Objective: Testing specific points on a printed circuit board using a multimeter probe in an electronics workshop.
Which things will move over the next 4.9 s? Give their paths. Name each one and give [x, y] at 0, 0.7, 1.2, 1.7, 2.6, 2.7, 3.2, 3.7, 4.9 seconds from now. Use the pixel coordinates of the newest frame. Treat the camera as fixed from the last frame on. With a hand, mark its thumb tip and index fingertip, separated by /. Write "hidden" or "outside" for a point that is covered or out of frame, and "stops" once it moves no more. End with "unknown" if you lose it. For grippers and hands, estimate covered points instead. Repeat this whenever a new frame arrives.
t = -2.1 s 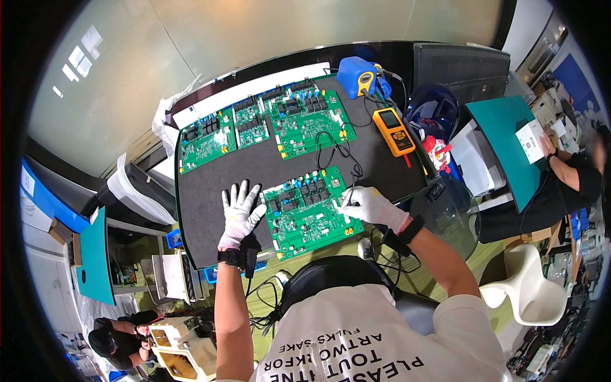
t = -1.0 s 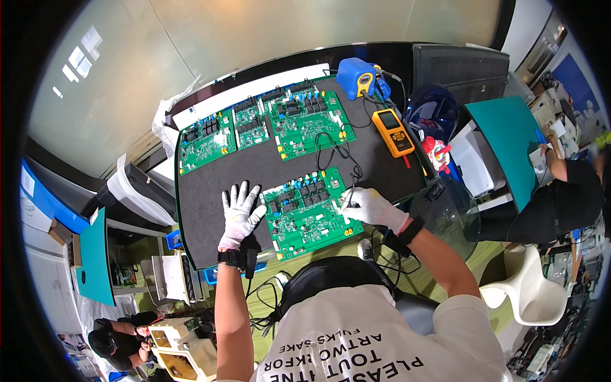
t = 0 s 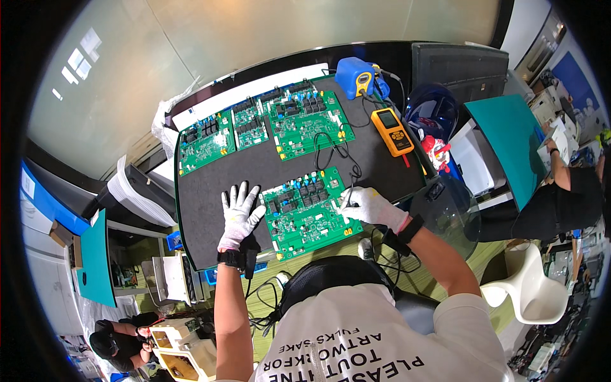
black multimeter probe: [350, 198] [350, 198] [350, 199] [352, 199] [354, 200] [355, 201] [354, 201] [357, 203] [360, 215]
right hand: [343, 212]/[344, 206] [344, 214]/[345, 207] [344, 214]/[344, 207] [346, 215]/[344, 209] [348, 217]/[346, 211] [349, 219]/[346, 212] [348, 218]/[346, 212] [350, 220]/[349, 213] [353, 228]/[351, 223]

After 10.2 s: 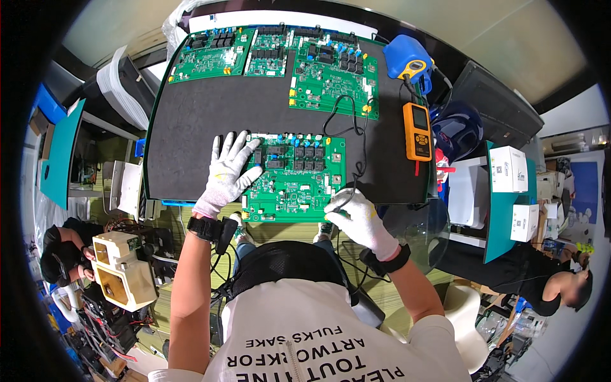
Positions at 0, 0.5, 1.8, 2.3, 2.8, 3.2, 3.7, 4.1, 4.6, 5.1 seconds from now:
black multimeter probe: [345, 202] [322, 177] [307, 166] stops
right hand: [331, 216]/[331, 209] [314, 191]/[311, 182] [302, 182]/[300, 177] stops

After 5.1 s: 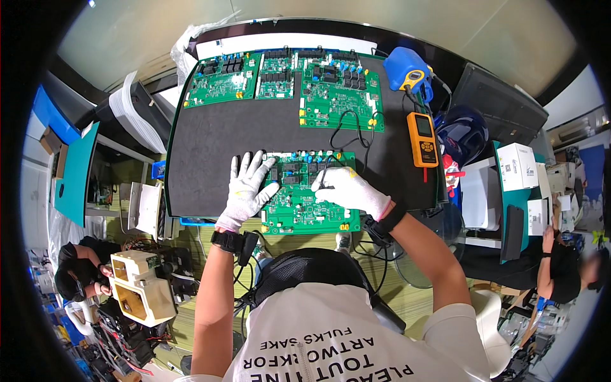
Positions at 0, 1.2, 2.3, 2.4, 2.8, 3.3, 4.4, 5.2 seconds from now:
black multimeter probe: [324, 178] [323, 177] [321, 194] stops
right hand: [320, 195]/[317, 190] [320, 195]/[316, 189] [317, 212]/[314, 206] stops

